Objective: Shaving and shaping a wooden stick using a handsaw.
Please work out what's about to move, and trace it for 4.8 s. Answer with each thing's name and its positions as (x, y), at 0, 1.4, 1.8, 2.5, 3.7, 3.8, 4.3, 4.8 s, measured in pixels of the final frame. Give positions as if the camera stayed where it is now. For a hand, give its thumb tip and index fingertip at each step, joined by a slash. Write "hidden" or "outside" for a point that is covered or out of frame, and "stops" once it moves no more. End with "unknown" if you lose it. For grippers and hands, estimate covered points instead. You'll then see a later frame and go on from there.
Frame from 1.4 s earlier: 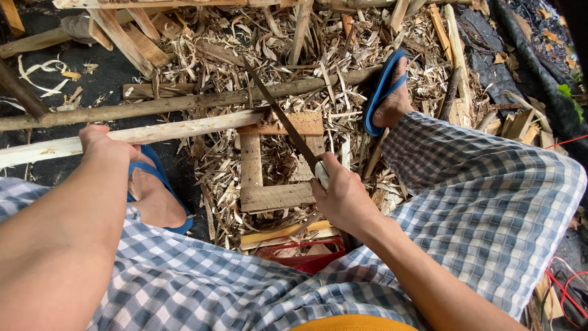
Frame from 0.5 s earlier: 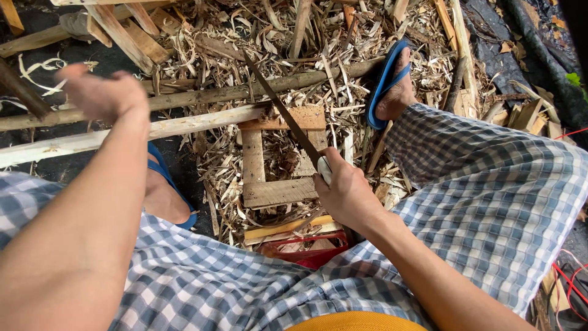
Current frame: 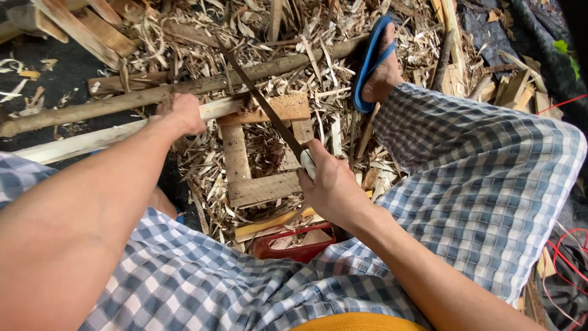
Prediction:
handsaw with black handle: (288, 138) (285, 131) (298, 143) (268, 105) (274, 120) (291, 143) (289, 137) (282, 131)
pale peeled wooden stick: (115, 136) (123, 137) (123, 134) (117, 137) (115, 144) (119, 141) (118, 142) (224, 114)
left hand: (198, 131)/(189, 117) (200, 123)/(193, 122) (180, 122)/(173, 121) (195, 127)/(188, 126) (203, 131)/(192, 124) stops
right hand: (301, 175)/(304, 149) (293, 154)/(288, 135) (306, 172)/(301, 147) (275, 127)/(273, 118) (284, 146)/(279, 127) (299, 171)/(292, 146) (295, 165)/(289, 144) (292, 159)/(286, 142)

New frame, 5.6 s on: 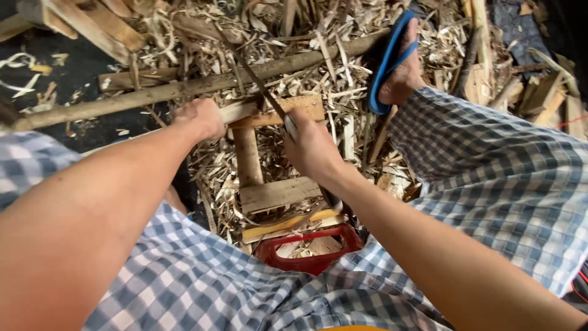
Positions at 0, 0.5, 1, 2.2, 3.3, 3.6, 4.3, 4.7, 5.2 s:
handsaw with black handle: (279, 111) (280, 110) (283, 114) (313, 131) (313, 155) (313, 155) (311, 153) (310, 152) (314, 161)
pale peeled wooden stick: (133, 140) (131, 137) (129, 140) (130, 142) (129, 140) (122, 136) (129, 135) (132, 137) (127, 136)
left hand: (214, 129)/(201, 121) (208, 117)/(202, 120) (214, 122)/(209, 122) (207, 117)/(211, 124) (217, 132)/(203, 117) (218, 121)/(206, 123) (221, 124)/(208, 120) (215, 121)/(199, 118) (220, 116)/(212, 122)
right hand: (288, 138)/(288, 124) (295, 142)/(291, 123) (292, 146)/(290, 131) (330, 181)/(328, 148) (326, 191)/(320, 157) (325, 191)/(320, 161) (325, 189)/(323, 162) (326, 191)/(320, 164) (324, 193)/(319, 165)

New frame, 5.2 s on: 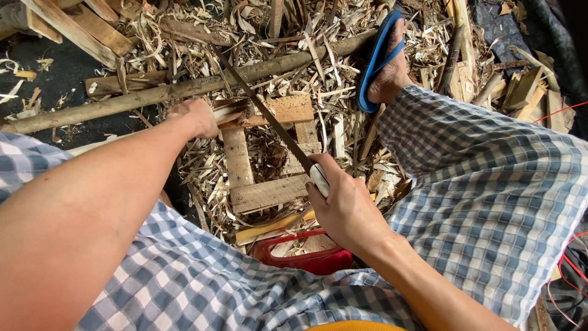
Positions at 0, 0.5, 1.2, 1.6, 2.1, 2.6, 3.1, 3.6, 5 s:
handsaw with black handle: (301, 157) (302, 156) (302, 157) (282, 131) (292, 148) (297, 156) (305, 166) (301, 166) (281, 130)
pale peeled wooden stick: (114, 141) (100, 140) (102, 136) (108, 135) (106, 134) (110, 138) (114, 137) (114, 137) (119, 128)
left hand: (209, 118)/(201, 124) (211, 123)/(198, 126) (206, 120)/(197, 126) (207, 125)/(197, 125) (208, 122)/(199, 120) (207, 125)/(200, 124) (203, 128)/(197, 120) (211, 128)/(200, 120) (210, 128)/(200, 111)
right hand: (312, 189)/(307, 161) (313, 190)/(308, 159) (312, 192)/(309, 160) (296, 161)/(290, 143) (304, 175)/(297, 146) (303, 183)/(295, 158) (309, 191)/(304, 166) (308, 191)/(301, 166) (294, 161)/(291, 144)

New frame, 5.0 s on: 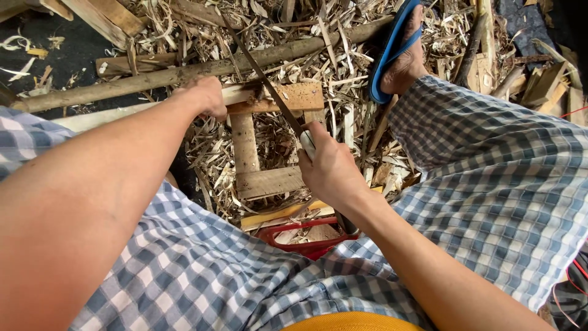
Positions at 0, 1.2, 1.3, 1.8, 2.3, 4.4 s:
handsaw with black handle: (291, 120) (283, 103) (284, 103) (283, 103) (279, 104) (277, 109)
pale peeled wooden stick: (127, 113) (131, 118) (134, 119) (131, 121) (125, 118) (141, 123)
left hand: (218, 116)/(208, 98) (195, 99)/(190, 92) (196, 100)/(191, 91) (196, 96)/(193, 90) (214, 115)/(208, 105) (215, 104)/(212, 108)
right hand: (304, 153)/(301, 135) (292, 131)/(292, 120) (293, 133)/(294, 120) (291, 135)/(291, 118) (289, 139)/(291, 123) (286, 144)/(284, 122)

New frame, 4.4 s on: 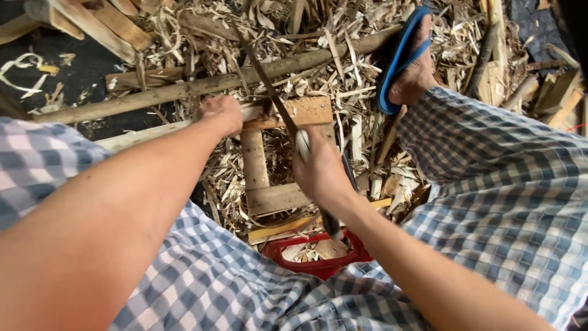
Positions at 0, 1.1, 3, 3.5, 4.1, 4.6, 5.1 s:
handsaw with black handle: (288, 122) (303, 139) (346, 162) (341, 183) stops
pale peeled wooden stick: (152, 134) (153, 133) (148, 124) (154, 107) outside outside outside
left hand: (224, 114)/(221, 117) (230, 118)/(226, 117) (206, 75)/(213, 88) (231, 42)/(228, 4) (214, 19)/outside outside outside
right hand: (298, 158)/(295, 135) (307, 172)/(306, 148) (340, 177)/(345, 166) (335, 194)/(338, 185) stops

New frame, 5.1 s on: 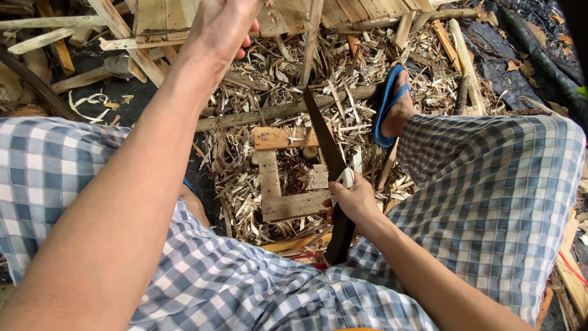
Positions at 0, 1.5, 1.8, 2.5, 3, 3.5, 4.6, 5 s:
handsaw with black handle: (334, 163) (335, 161) (337, 158) (322, 164) (310, 164) stops
pale peeled wooden stick: (219, 7) (223, 90) (218, 90) (209, 92) (217, 100) (179, 109) (174, 103) (170, 95)
left hand: outside/(264, 17) outside/(271, 38) (263, 4)/(269, 18) (259, 25)/(254, 6) (272, 43)/(264, 28) (296, 53)/(307, 31) (289, 49)/(297, 9) (288, 33)/(290, 17)
right hand: (332, 185)/(334, 181) (333, 183)/(336, 181) (339, 176)/(339, 175) (334, 181)/(324, 190) (333, 183)/(342, 180) (316, 39)/(308, 51) (328, 33)/(316, 42) (323, 10)/(328, 18)

